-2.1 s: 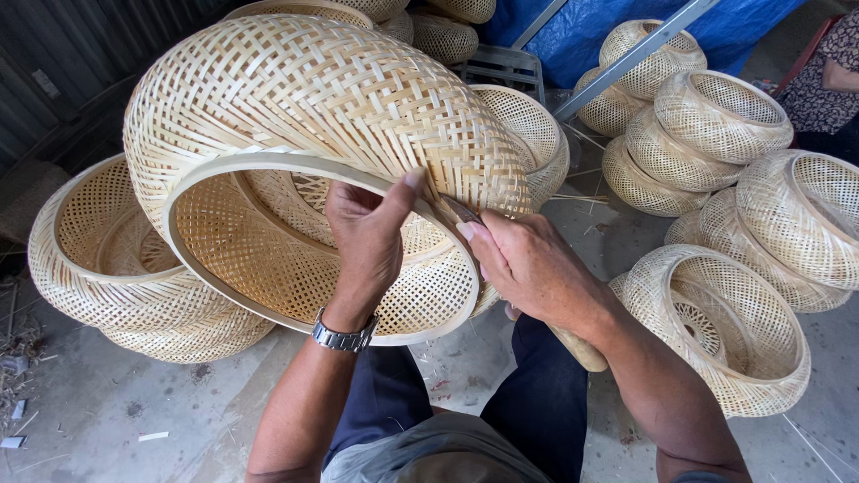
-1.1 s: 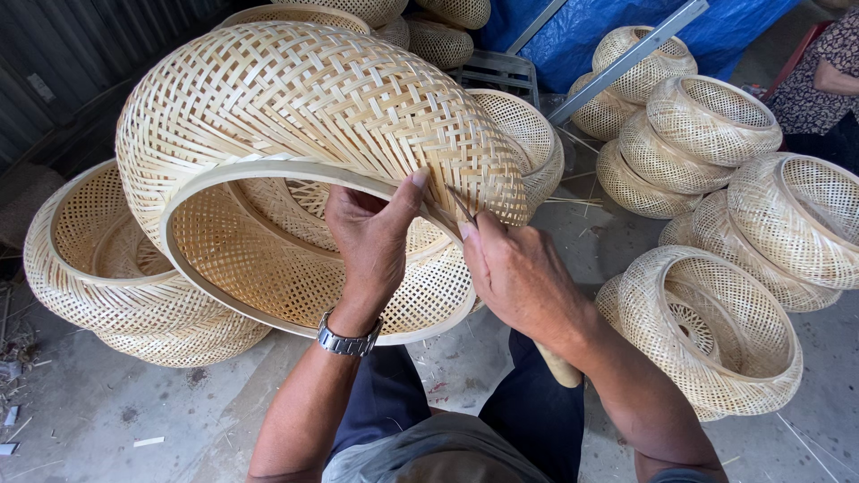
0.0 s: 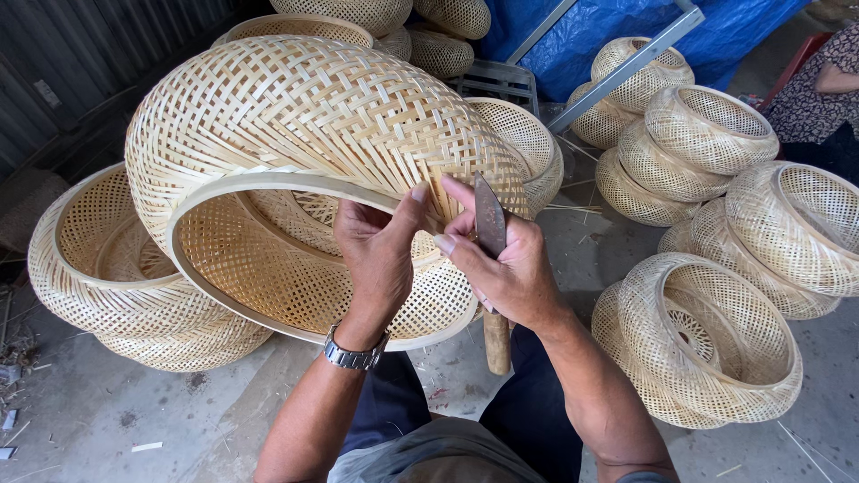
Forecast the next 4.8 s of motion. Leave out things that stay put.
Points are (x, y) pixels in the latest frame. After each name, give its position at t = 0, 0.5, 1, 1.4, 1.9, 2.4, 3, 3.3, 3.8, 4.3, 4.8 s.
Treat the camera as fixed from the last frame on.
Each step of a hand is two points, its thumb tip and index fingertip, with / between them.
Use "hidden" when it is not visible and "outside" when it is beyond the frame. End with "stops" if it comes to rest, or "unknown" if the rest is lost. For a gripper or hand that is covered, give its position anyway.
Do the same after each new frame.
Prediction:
round woven bamboo basket: (325, 189) (321, 190) (328, 190) (329, 193) (324, 192) (325, 194) (352, 197) (372, 199) (369, 192) (364, 196) (351, 198)
knife with wooden handle: (494, 271) (496, 269) (543, 233) (548, 232) (516, 275) (540, 269) (564, 239) (581, 251) (567, 257) (564, 287) (515, 403)
left hand: (414, 191)/(402, 175) (414, 185)/(402, 172) (384, 196)/(395, 186) (400, 207)/(401, 196) (407, 211)/(400, 189) (406, 214)/(401, 194) (273, 213)/(305, 170) (319, 178)/(330, 174) (381, 144)/(392, 144) (343, 178)/(361, 190) (299, 170)/(321, 170)
right hand: (449, 240)/(446, 234) (448, 247)/(448, 248) (472, 224)/(516, 141) (506, 202)/(524, 160) (464, 262)/(461, 203) (490, 233)/(487, 220) (486, 217)/(521, 152) (514, 222)/(551, 160) (526, 220)/(548, 183) (544, 252)/(566, 222) (513, 355)/(501, 351)

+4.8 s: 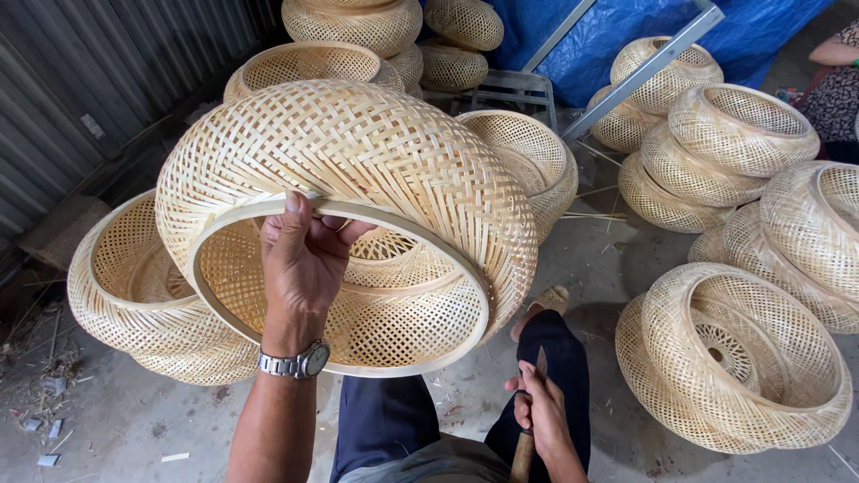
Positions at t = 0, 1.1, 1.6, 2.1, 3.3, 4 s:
round woven bamboo basket: (345, 223) (310, 229) (302, 229) (301, 237) (305, 229) (300, 230)
knife with wooden handle: (532, 417) (473, 298) (464, 283) (478, 253) (504, 238) (494, 245)
left hand: (292, 199)/(314, 197) (261, 222)/(285, 215) (284, 222)/(301, 223) (293, 226)/(309, 233) (312, 214)/(339, 222) (316, 214)/(340, 228)
right hand: (528, 368)/(516, 363) (416, 303)/(425, 231) (407, 298)/(412, 217) (454, 243)/(437, 186) (426, 232)/(448, 228) (421, 219)/(447, 226)

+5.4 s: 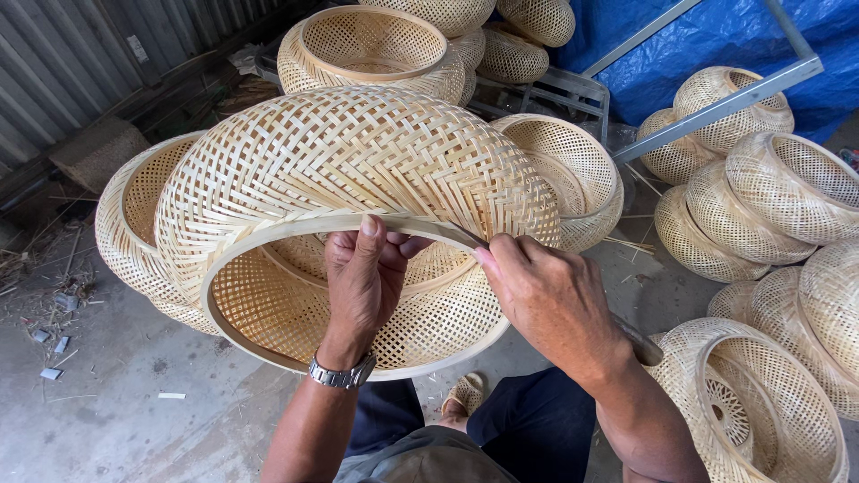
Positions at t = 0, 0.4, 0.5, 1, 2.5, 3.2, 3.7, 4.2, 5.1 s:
knife with wooden handle: (550, 290) (549, 290) (539, 289) (535, 283) (540, 224) (509, 231) (560, 214) (586, 274) (575, 284)
left hand: (366, 219)/(389, 232) (369, 218)/(397, 231) (371, 218)/(400, 222) (373, 217)/(399, 225) (368, 217)/(395, 231) (366, 219)/(388, 228) (343, 219)/(366, 219) (332, 220)/(362, 205) (349, 229)/(378, 223)
right hand: (481, 260)/(502, 261) (479, 250)/(502, 257) (476, 250)/(499, 254) (481, 241)/(498, 250) (473, 215)/(481, 205) (458, 222)/(450, 210) (507, 192)/(509, 177) (497, 256)/(501, 190) (464, 281)/(490, 234)

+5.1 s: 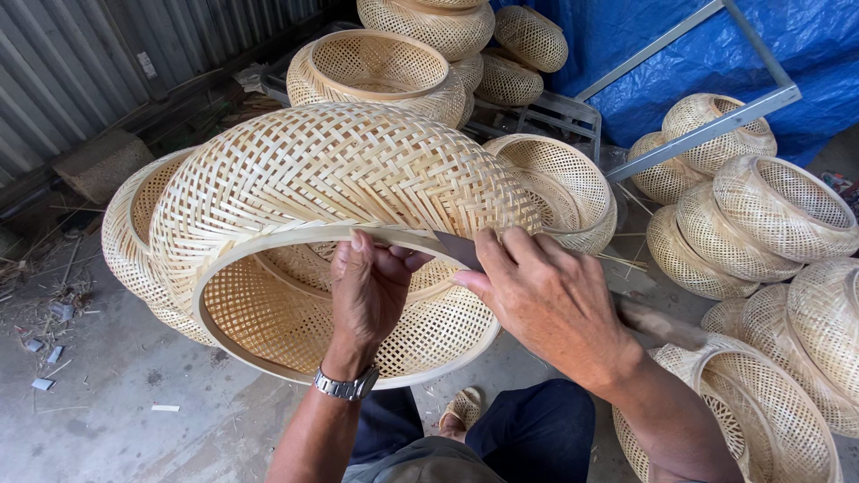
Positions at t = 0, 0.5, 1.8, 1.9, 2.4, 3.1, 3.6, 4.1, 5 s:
knife with wooden handle: (566, 288) (562, 288) (611, 318) (630, 307) (564, 284) (514, 292) (521, 279) (494, 273) (525, 252)
left hand: (352, 236)/(380, 231) (357, 235)/(388, 232) (368, 233)/(393, 241) (360, 231)/(391, 234) (381, 243)/(386, 223) (391, 249)/(401, 232) (374, 243)/(393, 235) (397, 257)/(426, 241) (427, 264)/(445, 248)
right hand: (462, 285)/(486, 242) (452, 276)/(462, 208) (490, 283)/(511, 240) (507, 265)/(530, 224) (496, 286)/(505, 224) (451, 291)/(435, 250) (451, 268)/(459, 259) (440, 245)/(458, 208) (448, 238)/(478, 182)

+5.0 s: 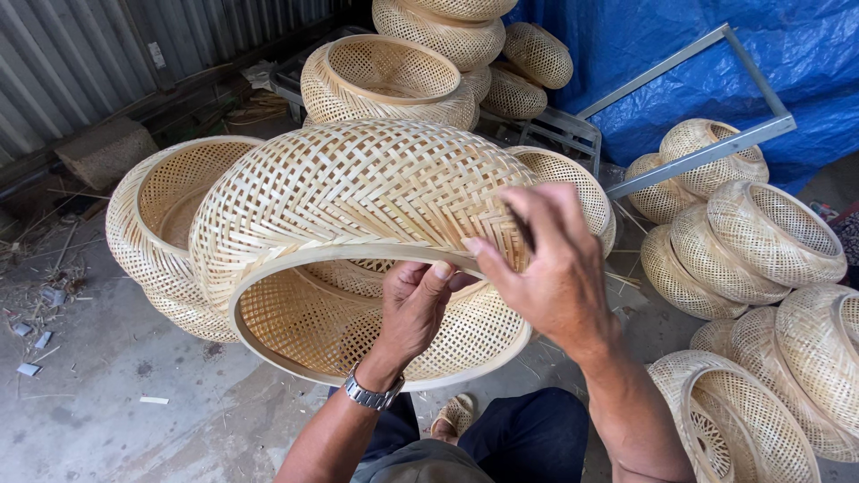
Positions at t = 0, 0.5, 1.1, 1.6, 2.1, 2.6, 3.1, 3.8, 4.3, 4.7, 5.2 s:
round woven bamboo basket: (368, 251) (406, 253) (406, 241) (409, 250) (408, 251) (408, 248) (408, 246) (405, 245) (403, 245) (421, 259) (444, 261)
knife with wooden handle: (544, 262) (594, 244) (598, 274) (580, 301) (579, 291) (630, 233) (576, 302) (554, 321) (549, 336) (617, 256) (641, 281)
left hand: (441, 268)/(459, 254) (356, 248)/(387, 217) (424, 208)/(435, 200) (427, 231)/(438, 213) (423, 229)/(439, 218) (402, 215)/(416, 217) (401, 215)/(416, 212) (406, 215)/(418, 220) (408, 216)/(423, 216) (449, 257)/(461, 240) (379, 229)/(398, 214)
right hand: (467, 244)/(502, 191) (517, 245)/(556, 173) (582, 257)/(589, 212) (501, 294)/(488, 234) (510, 258)/(506, 217) (603, 201)/(601, 180) (515, 284)/(512, 224) (501, 299)/(494, 227) (495, 330)/(498, 244) (545, 254)/(584, 181) (581, 261)/(597, 211)

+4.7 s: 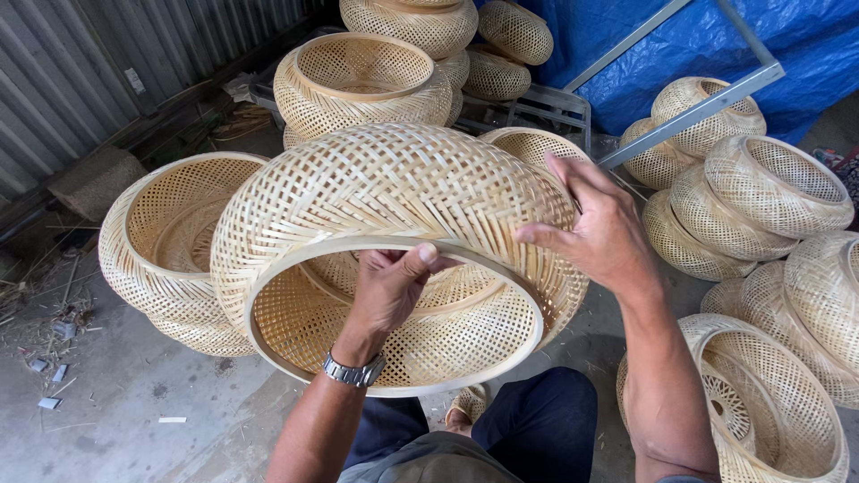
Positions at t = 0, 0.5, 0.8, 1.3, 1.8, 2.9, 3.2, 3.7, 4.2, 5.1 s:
round woven bamboo basket: (399, 255) (425, 254) (433, 257) (429, 258) (432, 261) (446, 266) (452, 266) (462, 276) (484, 293) (490, 299)
knife with wooden handle: (593, 228) (624, 251) (633, 258) (589, 248) (597, 260) (606, 261) (623, 284) (607, 290) (641, 320) (664, 306)
left hand: (426, 250)/(437, 231) (354, 229)/(372, 212) (384, 228)/(389, 211) (403, 243)/(407, 219) (419, 247)/(425, 220) (467, 254)/(474, 224) (480, 247)/(491, 226) (503, 259)/(512, 238) (497, 275)/(500, 259) (505, 297)/(507, 277)
right hand: (522, 235)/(553, 157) (561, 238)/(575, 185) (577, 243)/(587, 201) (534, 218)/(556, 193) (547, 236)/(564, 201) (569, 229)/(563, 190) (601, 252)/(603, 211) (542, 278)/(551, 229) (600, 293)/(605, 242) (570, 294)/(552, 235)

